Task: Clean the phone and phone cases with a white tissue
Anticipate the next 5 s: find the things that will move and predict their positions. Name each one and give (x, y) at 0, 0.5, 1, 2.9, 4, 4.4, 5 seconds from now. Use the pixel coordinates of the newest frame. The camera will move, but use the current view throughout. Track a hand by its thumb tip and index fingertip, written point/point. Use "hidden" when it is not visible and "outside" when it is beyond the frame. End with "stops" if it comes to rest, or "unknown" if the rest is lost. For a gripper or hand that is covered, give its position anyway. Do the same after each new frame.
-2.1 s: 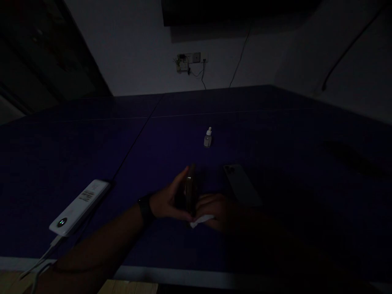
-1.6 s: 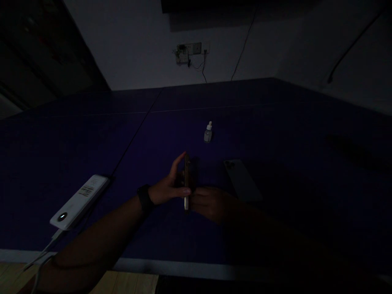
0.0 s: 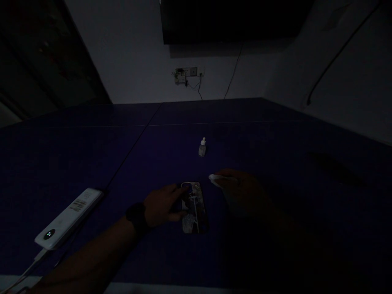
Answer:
phone in patterned case: (194, 207) (191, 207) (188, 201) (187, 200) (186, 201) (186, 200) (178, 197)
white tissue: (215, 180) (220, 187) (214, 190) (198, 199) (195, 212) (187, 206) (179, 200)
left hand: (186, 216)/(189, 188) (180, 211)/(187, 189) (175, 210)/(180, 173) (176, 216)/(180, 185) (170, 212)/(181, 186) stops
right hand: (213, 178)/(210, 180) (222, 189)/(216, 189) (226, 195)/(211, 192) (195, 196)/(198, 199) (196, 211)/(197, 213) unknown

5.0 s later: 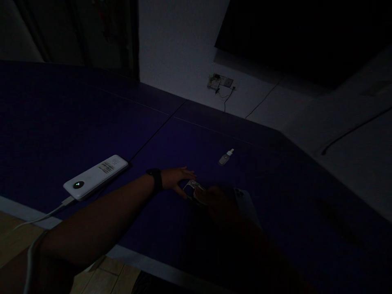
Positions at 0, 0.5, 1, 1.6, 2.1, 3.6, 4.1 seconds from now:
phone in patterned case: (195, 194) (204, 200) (208, 205) (208, 211) (207, 206) (207, 216) (206, 219)
white tissue: (197, 197) (213, 192) (216, 196) (213, 186) (210, 223) (217, 187) (214, 200)
left hand: (188, 205)/(198, 185) (200, 172)/(198, 166) (208, 244)/(206, 171) (201, 252)/(220, 182) (197, 251)/(211, 178) (196, 254)/(218, 185) (192, 257)/(217, 186)
right hand: (202, 202)/(197, 197) (211, 193)/(204, 187) (211, 197)/(207, 188) (220, 192)/(207, 181) (221, 241)/(205, 229) (224, 198)/(211, 187) (222, 206)/(209, 197)

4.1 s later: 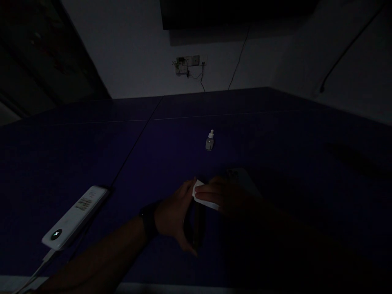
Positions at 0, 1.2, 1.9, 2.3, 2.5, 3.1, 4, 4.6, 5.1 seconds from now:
phone in patterned case: (198, 219) (199, 218) (201, 218) (206, 221) (203, 219) (206, 222) (203, 221) (198, 216) (206, 218)
white tissue: (202, 195) (201, 202) (204, 204) (205, 199) (203, 194) (208, 205) (204, 205) (208, 200) (210, 202)
left hand: (193, 266)/(201, 178) (197, 262)/(195, 175) (196, 192)/(201, 179) (195, 187)/(201, 185) (196, 187)/(201, 186) (194, 189)/(199, 184) (191, 236)/(206, 222) (196, 238)/(203, 229) (200, 233)/(208, 226)
right hand: (213, 198)/(194, 195) (216, 210)/(197, 207) (212, 206)/(195, 206) (211, 203)/(196, 202) (211, 200)/(197, 199) (214, 211)/(200, 211) (213, 212)/(196, 211) (218, 204)/(200, 203) (221, 206)/(203, 205)

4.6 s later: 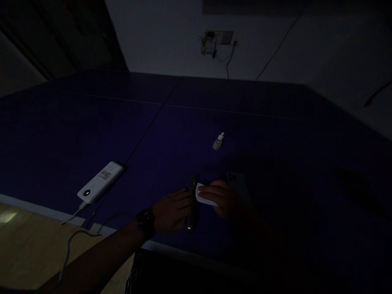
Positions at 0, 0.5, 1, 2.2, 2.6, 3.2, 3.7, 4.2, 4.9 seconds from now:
phone in patterned case: (192, 204) (198, 207) (199, 208) (198, 210) (198, 210) (199, 200) stops
white tissue: (203, 195) (204, 197) (201, 195) (199, 199) (201, 199) (202, 220) (200, 224) (200, 209) (198, 222)
right hand: (211, 199)/(196, 196) (213, 202)/(198, 198) (207, 204)/(193, 200) (208, 207)/(192, 202) (207, 207)/(192, 201) (213, 222)/(196, 219) (210, 224)/(194, 224) (209, 213)/(196, 211) (208, 226)/(191, 226)

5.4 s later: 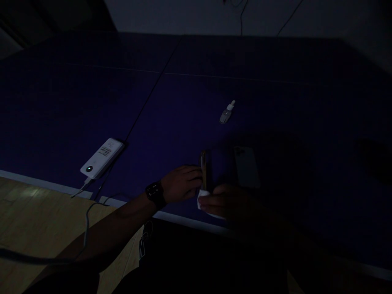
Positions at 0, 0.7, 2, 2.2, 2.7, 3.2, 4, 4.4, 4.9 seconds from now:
phone in patterned case: (205, 175) (205, 175) (204, 178) (204, 178) (204, 172) (203, 179) (201, 172) (205, 190) (212, 181)
white tissue: (205, 203) (206, 181) (203, 156) (204, 154) (203, 194) (203, 161) (203, 193) (208, 188) (215, 166)
left hand: (199, 190)/(203, 187) (198, 190)/(204, 185) (197, 188)/(201, 187) (197, 187)/(201, 188) (198, 189)/(202, 186) (196, 189)/(199, 189) (197, 192)/(199, 188) (198, 194)/(202, 192) (201, 202)/(206, 197)
right hand: (217, 209)/(201, 209) (213, 188)/(197, 182) (216, 160)/(196, 152) (211, 159)/(196, 151) (209, 201)/(196, 199) (213, 165)/(195, 157) (208, 201)/(196, 194) (207, 192)/(199, 190) (220, 171)/(206, 170)

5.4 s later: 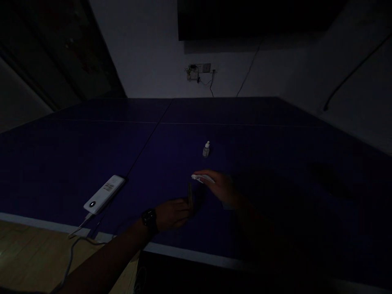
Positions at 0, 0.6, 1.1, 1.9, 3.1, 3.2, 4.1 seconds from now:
phone in patterned case: (190, 199) (193, 196) (194, 198) (194, 191) (191, 205) stops
white tissue: (201, 177) (194, 205) (194, 201) (194, 207) (191, 190) stops
left hand: (188, 220)/(195, 219) (189, 220)/(192, 220) (189, 220)/(192, 221) (190, 219)/(193, 220) (197, 225)/(191, 190) (197, 223)/(193, 193) (196, 225)/(194, 194)
right hand: (200, 180)/(193, 177) (201, 203)/(185, 201) (201, 202)/(187, 198) (198, 210)/(185, 205) (197, 194)/(183, 185) (199, 200)/(184, 191) (199, 192)/(184, 188)

